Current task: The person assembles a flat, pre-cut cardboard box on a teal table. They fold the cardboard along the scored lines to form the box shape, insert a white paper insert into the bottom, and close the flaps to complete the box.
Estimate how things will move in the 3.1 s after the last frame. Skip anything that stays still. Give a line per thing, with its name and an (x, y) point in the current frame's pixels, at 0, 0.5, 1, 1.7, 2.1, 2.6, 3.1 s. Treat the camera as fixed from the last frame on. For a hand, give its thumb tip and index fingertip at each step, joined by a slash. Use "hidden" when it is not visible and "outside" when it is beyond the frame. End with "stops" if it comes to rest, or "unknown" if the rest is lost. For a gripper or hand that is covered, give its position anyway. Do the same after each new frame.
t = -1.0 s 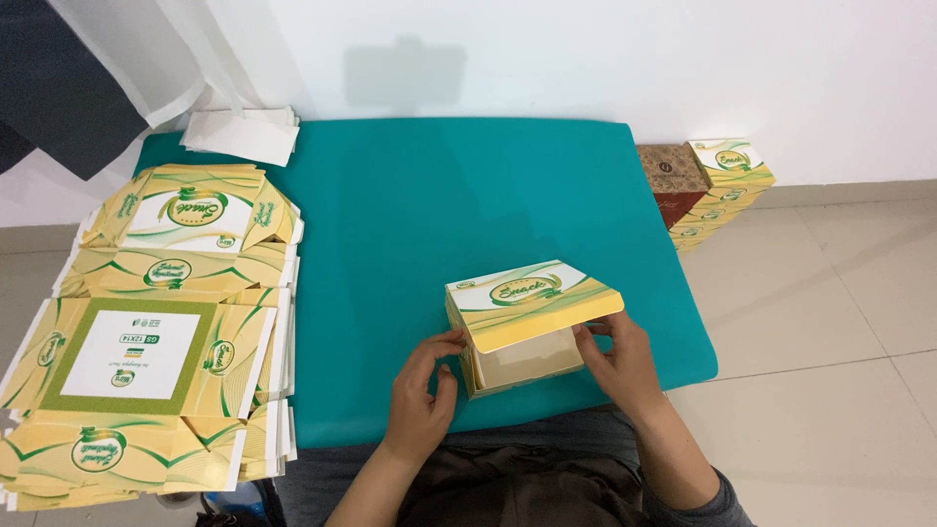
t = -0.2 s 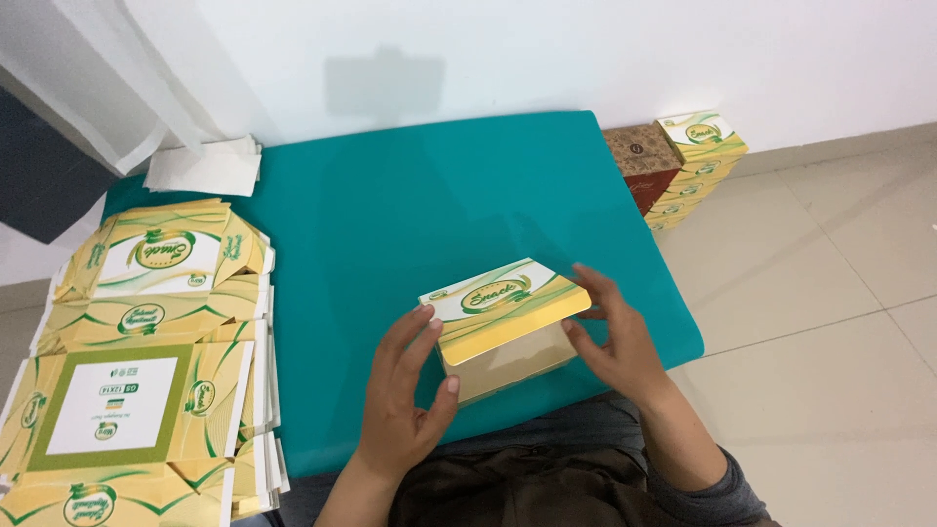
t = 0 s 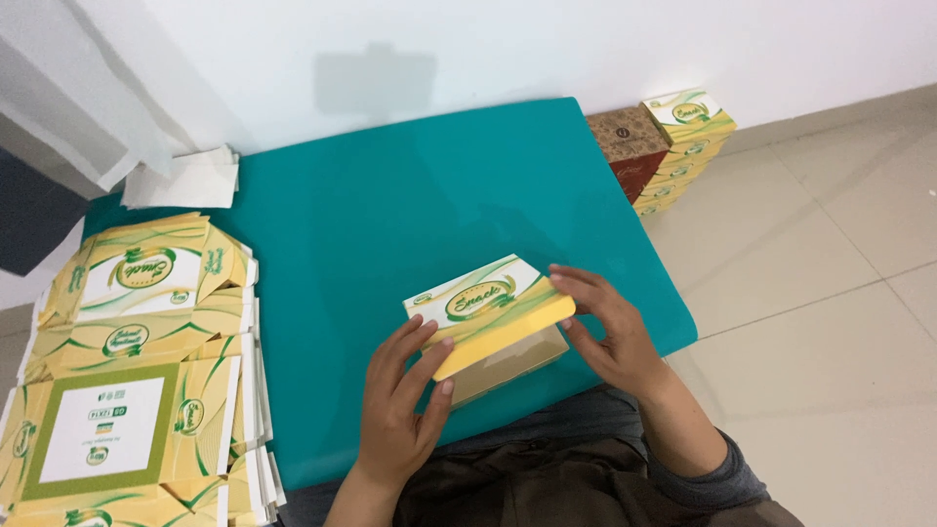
yellow and white snack box: (489, 325) (485, 328) (485, 327) (483, 325) (485, 310) (530, 143) (518, 102)
left hand: (447, 383)/(452, 345) (449, 404)/(452, 369) (454, 402)/(463, 370) (459, 405)/(449, 365) (457, 375)/(427, 328) (496, 183)/(474, 155) (492, 143)/(472, 119)
right hand: (566, 318)/(557, 281) (558, 359)/(538, 320) (556, 356)/(537, 329) (555, 359)/(543, 324) (547, 362)/(553, 312) (560, 172)/(575, 144) (550, 126)/(564, 109)

